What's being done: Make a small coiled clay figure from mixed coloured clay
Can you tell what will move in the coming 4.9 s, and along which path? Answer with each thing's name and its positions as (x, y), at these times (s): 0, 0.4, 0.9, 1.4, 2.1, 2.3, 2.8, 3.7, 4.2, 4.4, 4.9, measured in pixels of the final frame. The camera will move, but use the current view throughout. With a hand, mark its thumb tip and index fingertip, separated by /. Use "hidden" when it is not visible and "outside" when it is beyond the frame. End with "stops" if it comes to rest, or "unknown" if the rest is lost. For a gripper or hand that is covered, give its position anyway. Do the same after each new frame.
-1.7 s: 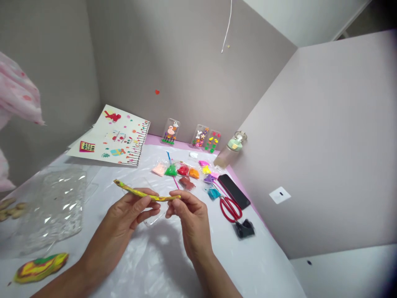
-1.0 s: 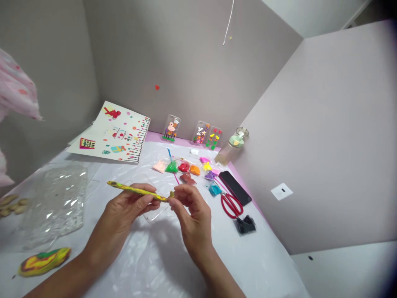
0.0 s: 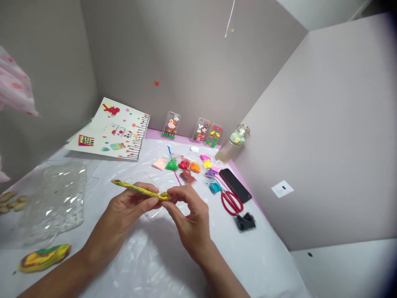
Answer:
yellow-green marbled clay piece: (143, 190) (139, 193) (142, 194) (146, 197) (148, 194) (150, 197) (149, 198) (158, 195) (168, 188) (167, 190) (161, 196)
left hand: (158, 196)/(157, 193) (160, 195)/(163, 194) (159, 195)/(159, 197) (163, 201)/(164, 201) (157, 197)/(159, 193) (160, 198)/(161, 201) (158, 196)/(157, 199) (156, 194)/(153, 186) (149, 188)/(149, 187) (149, 192)/(155, 182) (152, 194)/(156, 188)
right hand: (162, 201)/(165, 197) (159, 205)/(160, 193) (168, 196)/(168, 189) (170, 199)/(163, 191) (165, 205)/(159, 192) (159, 211)/(160, 191) (160, 208)/(153, 193) (162, 203)/(162, 193) (170, 197)/(172, 185) (168, 199)/(169, 188) (160, 208)/(160, 194)

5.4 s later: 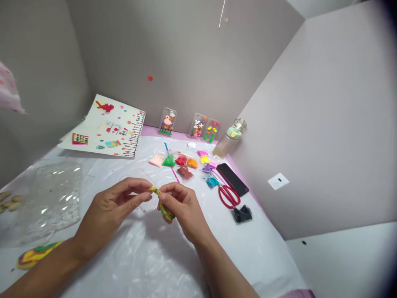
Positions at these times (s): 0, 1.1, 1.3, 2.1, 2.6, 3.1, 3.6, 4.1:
yellow-green marbled clay piece: (163, 207) (163, 212) (164, 211) (153, 194) (151, 198) (153, 198) (151, 196) (158, 193)
left hand: (153, 195)/(150, 188) (152, 194)/(159, 189) (155, 197)/(158, 192) (154, 197)/(153, 195) (154, 201)/(154, 198) (156, 207)/(159, 195) (153, 199)/(149, 195) (153, 201)/(148, 185)
right hand: (157, 193)/(158, 195) (154, 195)/(155, 199) (156, 194)/(155, 198) (156, 193)/(153, 197) (154, 196)/(149, 199) (152, 198)/(152, 205) (157, 195)/(157, 197) (159, 195)/(161, 185)

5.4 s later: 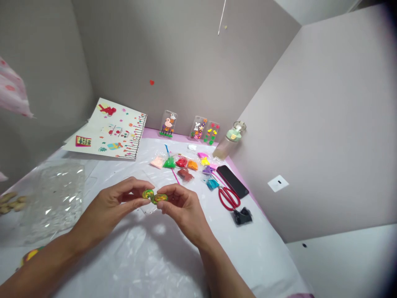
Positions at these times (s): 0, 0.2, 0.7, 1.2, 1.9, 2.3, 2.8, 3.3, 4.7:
left hand: (152, 198)/(153, 190) (149, 195)/(151, 187) (152, 193)/(151, 192) (153, 192)/(150, 189) (151, 192)/(153, 191) (152, 194)/(153, 196) (150, 189)/(150, 179) (155, 198)/(155, 179) (150, 190)/(151, 191)
right hand: (155, 207)/(156, 195) (155, 203)/(158, 194) (152, 207)/(154, 202) (150, 206)/(156, 200) (152, 203)/(156, 196) (151, 204)/(154, 197) (153, 200)/(162, 192) stops

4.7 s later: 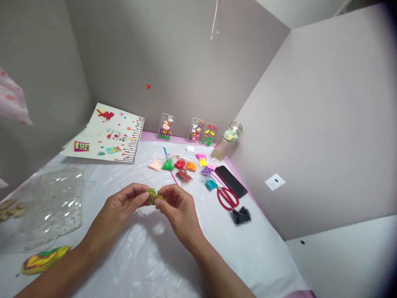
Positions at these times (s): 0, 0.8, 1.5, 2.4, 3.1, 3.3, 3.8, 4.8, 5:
left hand: (148, 192)/(150, 193) (150, 193)/(151, 197) (150, 192)/(149, 183) (151, 196)/(151, 184) (153, 196)/(152, 184) (151, 195)/(152, 184) (153, 196)/(152, 186) (153, 197)/(152, 185) (152, 195)/(151, 182)
right hand: (153, 201)/(158, 196) (150, 205)/(154, 198) (158, 196)/(155, 192) (161, 198)/(155, 200) (161, 198)/(155, 200) (161, 199)/(155, 199) (161, 199)/(155, 202) (161, 197)/(157, 201) (165, 195)/(159, 192)

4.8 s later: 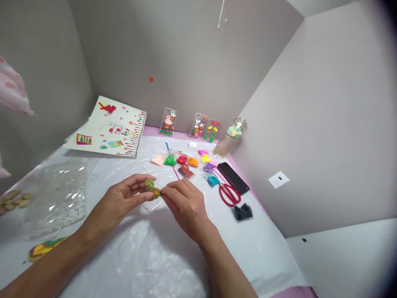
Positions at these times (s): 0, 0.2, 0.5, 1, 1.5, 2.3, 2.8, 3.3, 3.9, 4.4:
left hand: (155, 191)/(154, 179) (155, 189)/(153, 176) (154, 189)/(151, 175) (158, 194)/(154, 180) (154, 186)/(153, 184) (156, 192)/(154, 181) (157, 192)/(155, 185) (156, 190)/(154, 181) (157, 190)/(155, 185) (158, 192)/(157, 190)
right hand: (164, 192)/(159, 195) (168, 190)/(162, 186) (165, 192)/(162, 185) (156, 198)/(157, 188) (158, 194)/(160, 190) (155, 198)/(158, 190) (153, 199)/(155, 193) stops

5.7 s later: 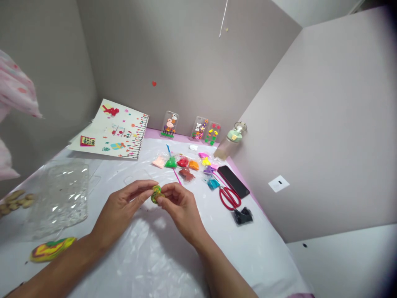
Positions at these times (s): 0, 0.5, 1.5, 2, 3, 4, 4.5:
yellow-green marbled clay piece: (156, 194) (157, 193) (171, 179) (168, 182) (155, 191) (156, 201) (156, 201)
plain clear phone case: (149, 206) (149, 206) (147, 194) (152, 206) (151, 200) stops
left hand: (155, 190)/(156, 185) (156, 190)/(156, 182) (149, 194)/(146, 176) (147, 203)/(159, 186) (145, 179)/(144, 174) (133, 175)/(142, 175) (137, 175)/(143, 175)
right hand: (156, 199)/(159, 194) (156, 200)/(159, 193) (170, 186)/(172, 178) (166, 190)/(169, 180) (155, 197)/(154, 190) (201, 159)/(198, 163) (205, 150)/(207, 149)

